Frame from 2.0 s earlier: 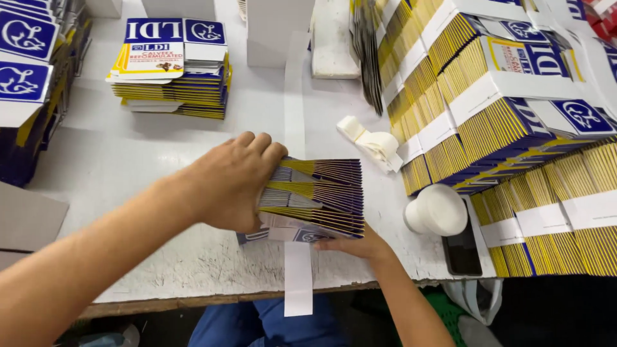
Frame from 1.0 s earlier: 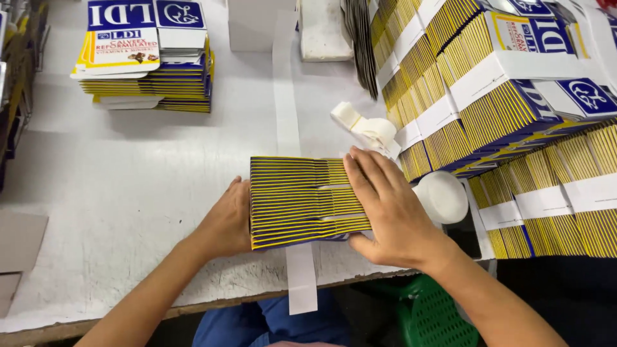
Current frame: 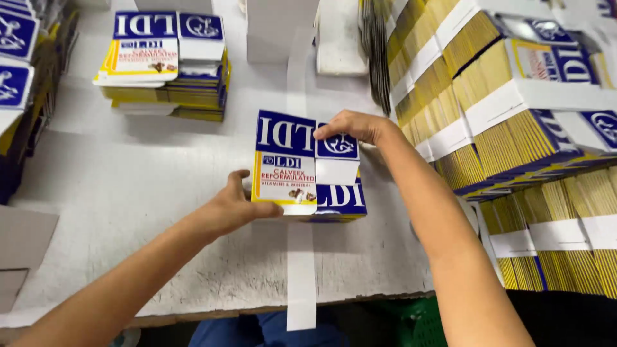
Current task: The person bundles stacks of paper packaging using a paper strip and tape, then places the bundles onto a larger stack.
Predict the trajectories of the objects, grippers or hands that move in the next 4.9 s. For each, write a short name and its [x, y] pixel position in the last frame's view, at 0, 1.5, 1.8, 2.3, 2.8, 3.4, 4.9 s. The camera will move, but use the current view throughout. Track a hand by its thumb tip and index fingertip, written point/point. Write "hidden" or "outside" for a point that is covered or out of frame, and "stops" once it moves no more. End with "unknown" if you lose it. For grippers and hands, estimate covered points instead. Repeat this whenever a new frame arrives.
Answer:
white paper strip: [301, 231] [301, 231] [301, 231] [303, 267] [310, 170] [305, 165] [305, 153]
left hand: [277, 213]/[242, 175] [287, 214]/[293, 129] [288, 211]/[288, 131] [288, 210]/[286, 131] [287, 217]/[293, 132] [309, 210]/[283, 119] [308, 210]/[296, 133]
right hand: [317, 138]/[324, 148] [308, 221]/[308, 182] [312, 330]/[293, 291] [331, 319]/[317, 308] [309, 139]/[318, 131] [303, 139]/[315, 135] [305, 122]/[296, 99]

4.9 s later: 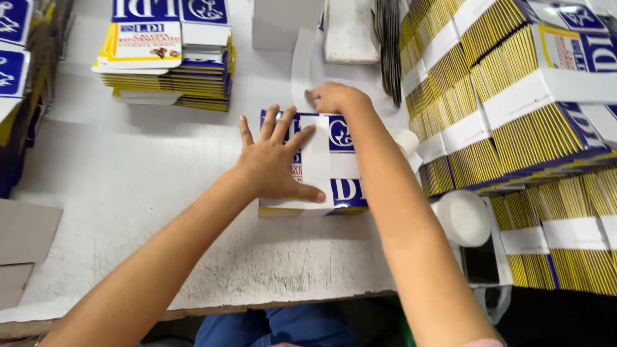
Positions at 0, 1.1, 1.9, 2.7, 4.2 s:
white paper strip: [314, 145] [322, 152] [314, 161] [316, 153] [319, 156]
roll of white sticker tape: [406, 145] [406, 145] [406, 145] [383, 156] [393, 121]
left hand: [320, 205]/[309, 126] [330, 205]/[330, 197] [316, 207]/[322, 202] [316, 216]/[326, 198] [316, 217]/[328, 199]
right hand: [316, 114]/[307, 90] [348, 181]/[333, 176] [279, 117]/[305, 102] [365, 166]/[393, 152] [381, 157]/[384, 151]

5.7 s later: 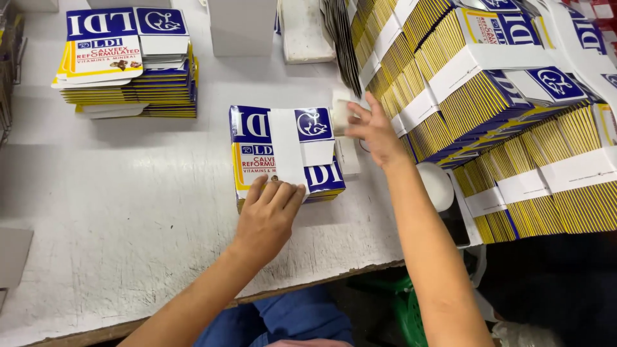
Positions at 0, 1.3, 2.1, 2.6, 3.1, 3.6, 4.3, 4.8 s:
roll of white sticker tape: [343, 118] [351, 145] stops
small white tape piece: hidden [357, 113] [317, 197] [299, 202] [298, 203] [297, 198] [297, 189] [294, 190]
left hand: [288, 205]/[300, 185] [284, 204]/[298, 185] [284, 200]/[298, 161] [282, 205]/[294, 192] [279, 208]/[296, 194] [269, 206]/[292, 187] [289, 203]/[285, 173] [283, 203]/[282, 177]
right hand: [352, 120]/[363, 99] [358, 117]/[357, 115] [324, 211]/[325, 220] [304, 214]/[307, 222] [301, 215]/[302, 222] [299, 214]/[298, 219] [312, 229]/[311, 217] [294, 204]/[296, 179]

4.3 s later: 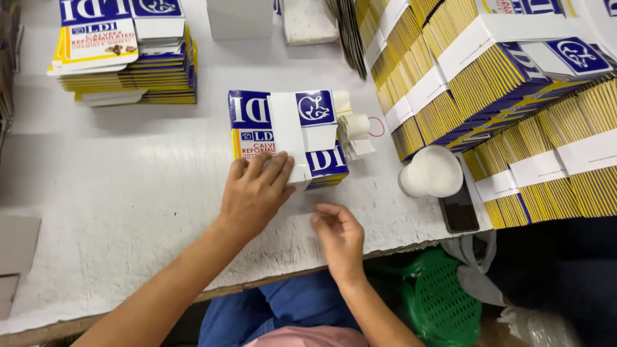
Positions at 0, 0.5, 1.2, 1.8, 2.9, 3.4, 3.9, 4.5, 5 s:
stack of blue and yellow flat cartons: [287, 139] [286, 137] [289, 134] [303, 217] [289, 217] [284, 215] stops
white paper strip: [288, 135] [288, 136] [291, 134] [309, 216] hidden hidden hidden hidden hidden
left hand: [292, 189]/[288, 158] [286, 189]/[284, 162] [262, 137]/[240, 108] [257, 272]/[209, 189] [230, 280]/[238, 178] [251, 271]/[224, 181] [244, 280]/[207, 177] [211, 281]/[187, 170] [159, 201]/[166, 180]
right hand: [316, 215]/[315, 204] [297, 189]/[299, 164] [329, 145]/[341, 115] [341, 251]/[369, 179] [316, 252]/[308, 218] [318, 260]/[311, 209] [415, 232]/[414, 168] [372, 229]/[372, 178] outside

